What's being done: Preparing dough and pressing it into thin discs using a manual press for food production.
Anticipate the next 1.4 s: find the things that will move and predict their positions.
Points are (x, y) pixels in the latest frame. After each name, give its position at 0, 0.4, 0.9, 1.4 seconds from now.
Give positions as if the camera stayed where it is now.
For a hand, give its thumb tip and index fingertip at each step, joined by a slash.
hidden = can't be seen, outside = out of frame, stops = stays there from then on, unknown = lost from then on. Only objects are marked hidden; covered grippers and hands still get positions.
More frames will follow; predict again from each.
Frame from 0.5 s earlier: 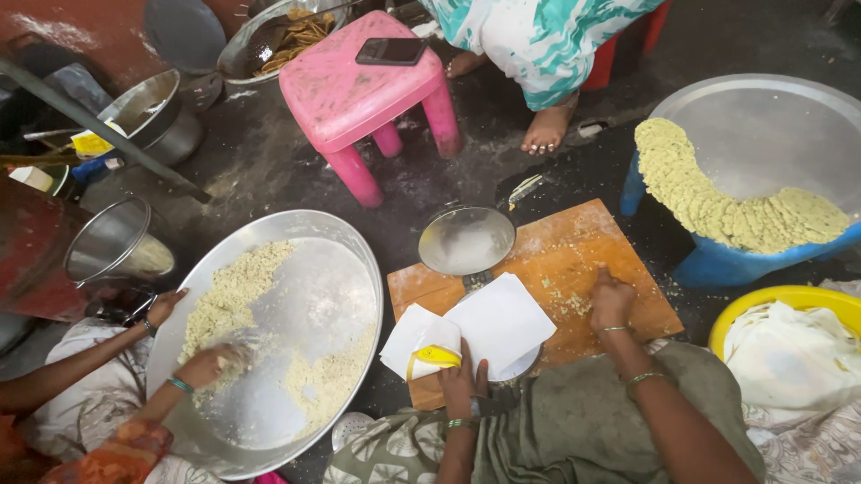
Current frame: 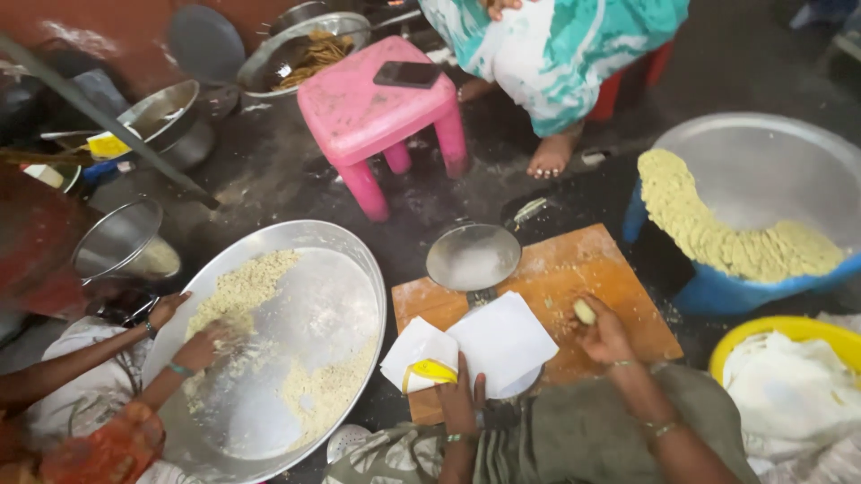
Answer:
small dough ball: (584, 312) (608, 341) (562, 328) hidden
right hand: (586, 294)/(576, 296) (626, 293)/(618, 326) (573, 316)/(568, 317) (577, 316)/(577, 343)

